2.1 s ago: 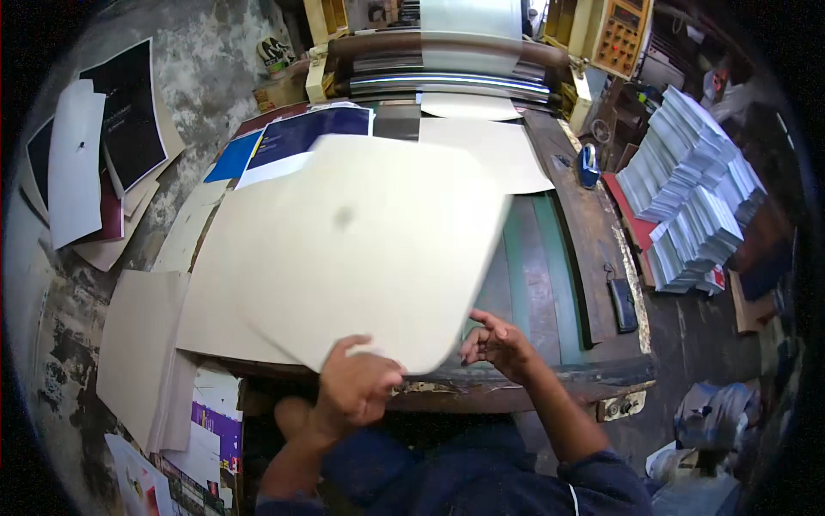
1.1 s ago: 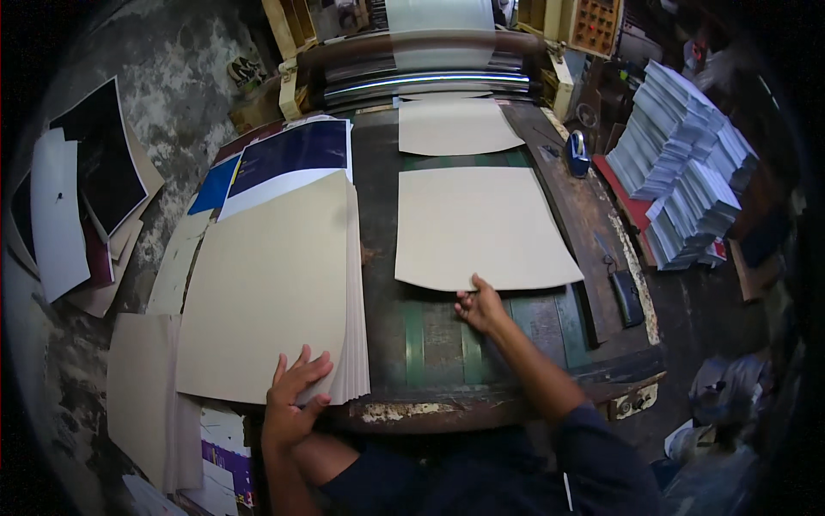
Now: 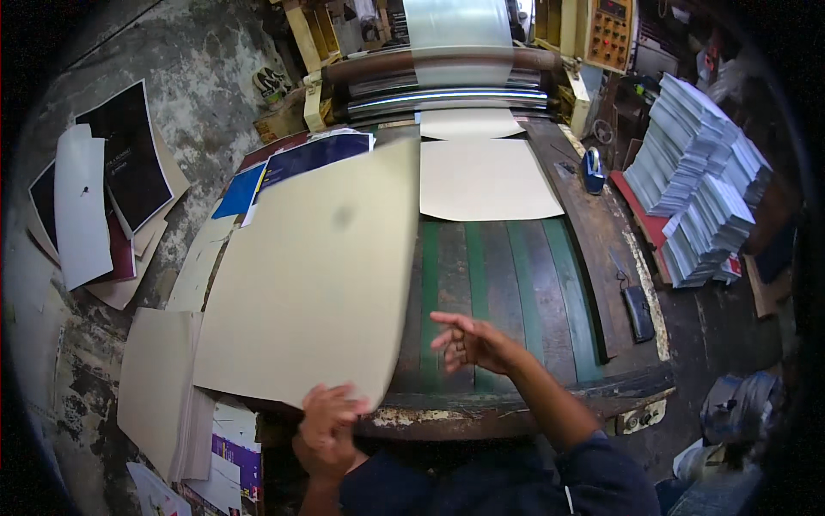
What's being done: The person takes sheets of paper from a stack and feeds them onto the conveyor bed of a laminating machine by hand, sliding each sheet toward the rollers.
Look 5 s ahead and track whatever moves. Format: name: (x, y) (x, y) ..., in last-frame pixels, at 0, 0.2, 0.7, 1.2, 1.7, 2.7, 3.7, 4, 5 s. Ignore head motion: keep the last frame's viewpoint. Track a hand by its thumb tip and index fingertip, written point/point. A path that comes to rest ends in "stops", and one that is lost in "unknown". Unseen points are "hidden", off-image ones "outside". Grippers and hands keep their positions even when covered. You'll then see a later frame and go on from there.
beige paper sheet: (316, 277) (441, 283) (500, 285) (501, 223) (466, 152) stops
beige paper sheet: hidden hidden (290, 300) (291, 293) (466, 308) (499, 274) (463, 154) stops
beige paper sheet: hidden hidden hidden hidden (288, 302) (288, 292) (509, 382) (506, 354) (472, 196)
beige paper sheet: hidden hidden hidden hidden hidden hidden (289, 308) (287, 313) (497, 394)
left hand: (356, 419)/(358, 402) (403, 432)/(400, 410) (337, 395)/(337, 382) (291, 383)/(306, 380) (370, 409)/(360, 375) (297, 381)/(313, 378) (330, 377)/(329, 365) (319, 381)/(327, 384) (352, 413)/(338, 379)
right hand: (469, 316)/(440, 324) (472, 354)/(465, 365) (488, 339)/(483, 345) (499, 264)/(486, 272) (486, 382)/(476, 387) (508, 333)/(489, 337) (508, 447)/(492, 450) (521, 410)/(498, 418) (524, 434)/(512, 439)

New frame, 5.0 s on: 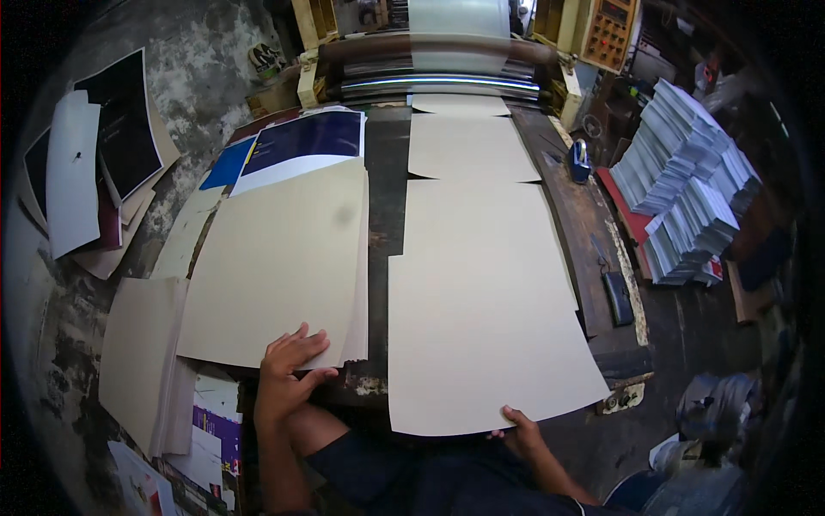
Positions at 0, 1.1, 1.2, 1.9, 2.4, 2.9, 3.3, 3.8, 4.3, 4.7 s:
beige paper sheet: (490, 342) (504, 333) (501, 324) (456, 124) stops
beige paper sheet: (277, 264) (287, 268) (287, 270) (408, 280) (489, 349) (493, 352) (493, 341) (490, 295) (459, 130) (459, 130)
beige paper sheet: hidden hidden hidden hidden (282, 271) (285, 271) (284, 269) (280, 268) (300, 267) (277, 285)
left hand: (337, 376)/(324, 341) (326, 361)/(326, 351) (326, 361)/(325, 352) (377, 414)/(380, 411) (359, 376)/(333, 361) (332, 350)/(322, 333) (333, 368)/(328, 362) (323, 362)/(326, 363) (330, 346)/(329, 338) (309, 350)/(307, 340)
right hand: (506, 407)/(493, 413) (506, 404)/(488, 408) (509, 391)/(490, 396) (534, 361)/(499, 354) (505, 412)/(492, 417) (503, 425)/(487, 427) (505, 409)/(487, 414) (507, 370)/(488, 371) (602, 514)/(581, 432) outside

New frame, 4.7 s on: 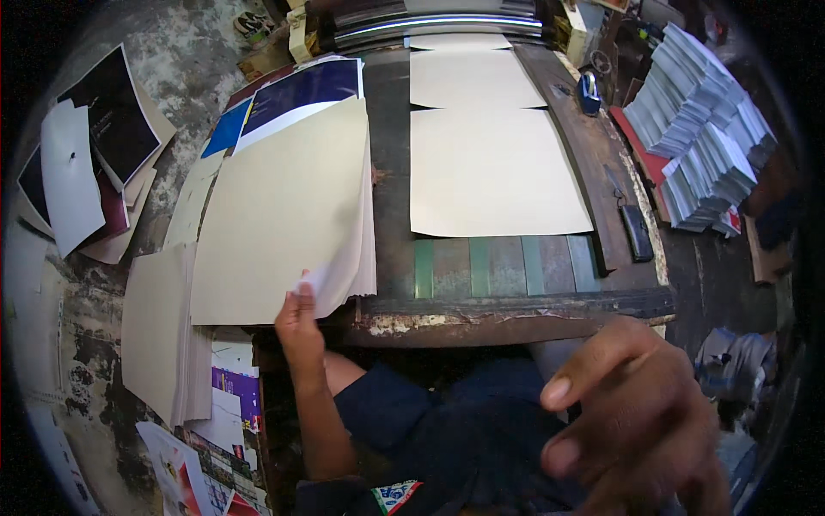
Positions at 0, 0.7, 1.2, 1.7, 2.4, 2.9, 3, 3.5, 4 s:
beige paper sheet: (281, 219) (474, 222) (505, 241) (506, 194) (489, 121) stops
beige paper sheet: hidden (274, 214) (278, 210) (298, 203) (492, 258) (513, 288) (513, 281) (506, 232) (484, 129)
beige paper sheet: hidden hidden hidden hidden (282, 212) (258, 202) (279, 199) (294, 209) (495, 252)
left hand: (319, 285)/(318, 276) (382, 321)/(364, 283) (329, 283)/(334, 284) (331, 279)/(343, 280) (358, 312)/(346, 281) (246, 289)/(264, 275) (281, 293)/(295, 277) (353, 300)/(362, 302) (405, 353)/(399, 330)
right hand: outside/(611, 505) (511, 293)/(496, 301) (512, 309)/(495, 317) (529, 264)/(504, 270) (525, 341)/(509, 348) (522, 367)/(506, 370) (523, 363)/(506, 367) (537, 310)/(513, 314) (549, 327)/(536, 322)

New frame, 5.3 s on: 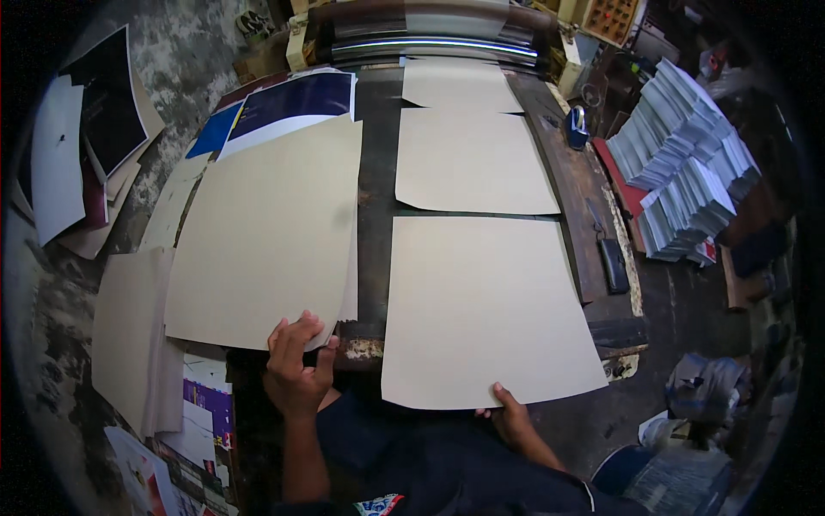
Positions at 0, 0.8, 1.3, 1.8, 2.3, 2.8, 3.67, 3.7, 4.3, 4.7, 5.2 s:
beige paper sheet: (483, 313) (442, 255) (416, 124) stops
beige paper sheet: (268, 236) (232, 252) (292, 238) (482, 290) (482, 310) (473, 259) (453, 175) stops
beige paper sheet: hidden hidden hidden (252, 238) (255, 237) (241, 246) (466, 322) (469, 323) (483, 323) (462, 295) (449, 244)
beige paper sheet: hidden hidden hidden hidden hidden hidden (261, 234) (261, 234) (261, 234) (260, 242) (232, 234)
left hand: (334, 337)/(317, 327) (315, 329)/(317, 316) (344, 358)/(355, 349) (353, 358)/(336, 327) (333, 335)/(326, 320) (301, 323)/(316, 319) (333, 333)/(314, 300) (330, 332)/(311, 300) (332, 324)/(312, 295) (327, 305)/(313, 293) (259, 289)/(276, 290)
right hand: (496, 384)/(482, 389) (513, 315)/(506, 307) (523, 318)/(504, 301) (502, 348)/(493, 348) (490, 387)/(478, 390) (502, 331)/(484, 336) (499, 386)/(485, 392) (496, 390)/(481, 396) (496, 397)/(478, 399) (515, 359)/(496, 362) (520, 338)/(508, 331)

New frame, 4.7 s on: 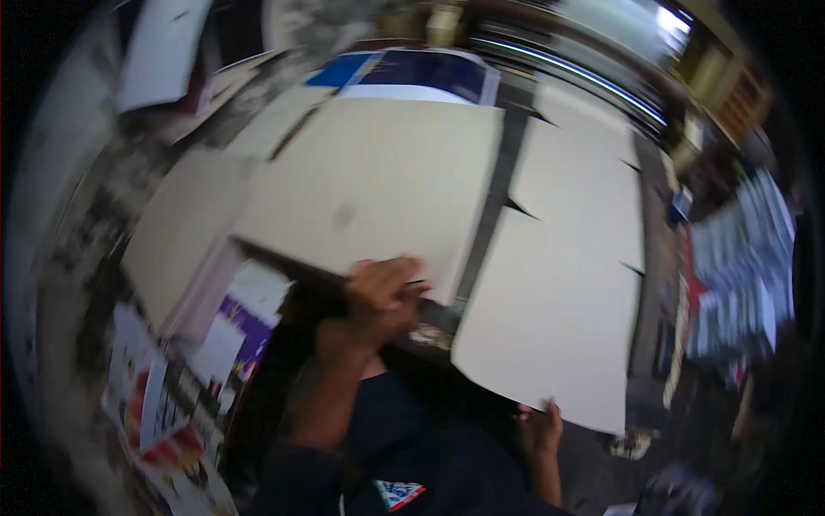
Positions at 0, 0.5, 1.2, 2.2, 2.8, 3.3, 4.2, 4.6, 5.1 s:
beige paper sheet: (548, 322) (556, 275) (633, 117) stops
beige paper sheet: (374, 193) (348, 172) (371, 172) (367, 159) (576, 281) (596, 260) (691, 193) stops
beige paper sheet: hidden hidden hidden hidden (384, 178) (390, 175) (517, 184) (581, 317) (592, 296)
left hand: (428, 283)/(418, 266) (371, 241)/(384, 248) (390, 256)/(384, 266) (335, 236)/(351, 242) (429, 315)/(424, 268) (405, 270)/(401, 267) (421, 291)/(425, 296) (431, 328)/(428, 277) (413, 269)/(407, 269)
right hand: (556, 398)/(537, 395) (569, 381)/(558, 370) (391, 68)/(395, 65) (566, 279)/(557, 274) (538, 353)/(525, 358) (551, 311)/(539, 315) (575, 276)/(537, 263) (526, 389)/(510, 391) (553, 344)/(531, 346)

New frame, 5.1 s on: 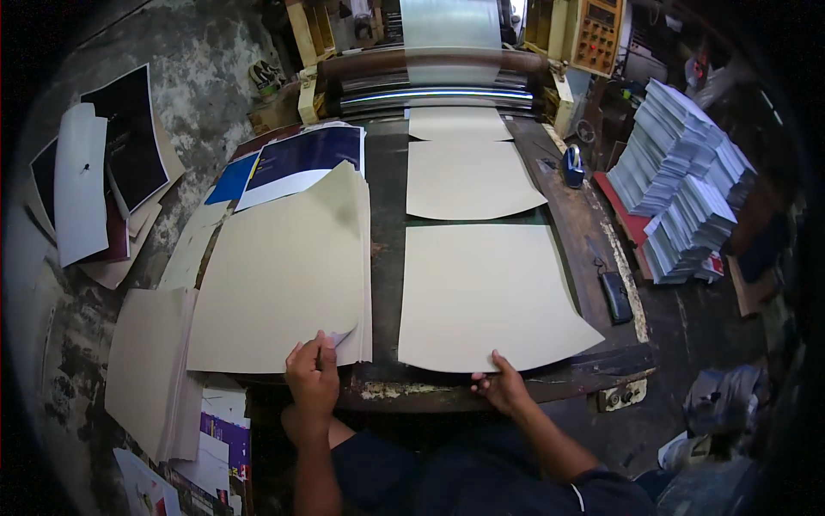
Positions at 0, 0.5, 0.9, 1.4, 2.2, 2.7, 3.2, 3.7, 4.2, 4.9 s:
beige paper sheet: (487, 297) (487, 261) (471, 153) stops
beige paper sheet: (277, 280) (259, 278) (368, 292) (482, 365) (490, 304) (482, 213) stops
beige paper sheet: hidden hidden hidden (283, 291) (289, 283) (304, 268) (487, 322) (493, 350) (490, 325) (489, 270)
left hand: (330, 339)/(328, 341) (256, 330)/(279, 320) (373, 390)/(375, 382) (375, 375)/(339, 309) (340, 335)/(337, 325) (341, 352)/(332, 337) (322, 402)/(307, 385) (284, 416)/(301, 412) (299, 409)/(296, 405) (369, 385)/(341, 328)
right hand: (498, 350)/(480, 359) (491, 312)/(477, 320) (505, 322)/(481, 314) (493, 411)/(480, 415) (499, 355)/(477, 364) (499, 347)/(482, 345) (507, 371)/(496, 376) (502, 409)/(488, 414) (501, 388)/(484, 394) (501, 320)/(484, 326)

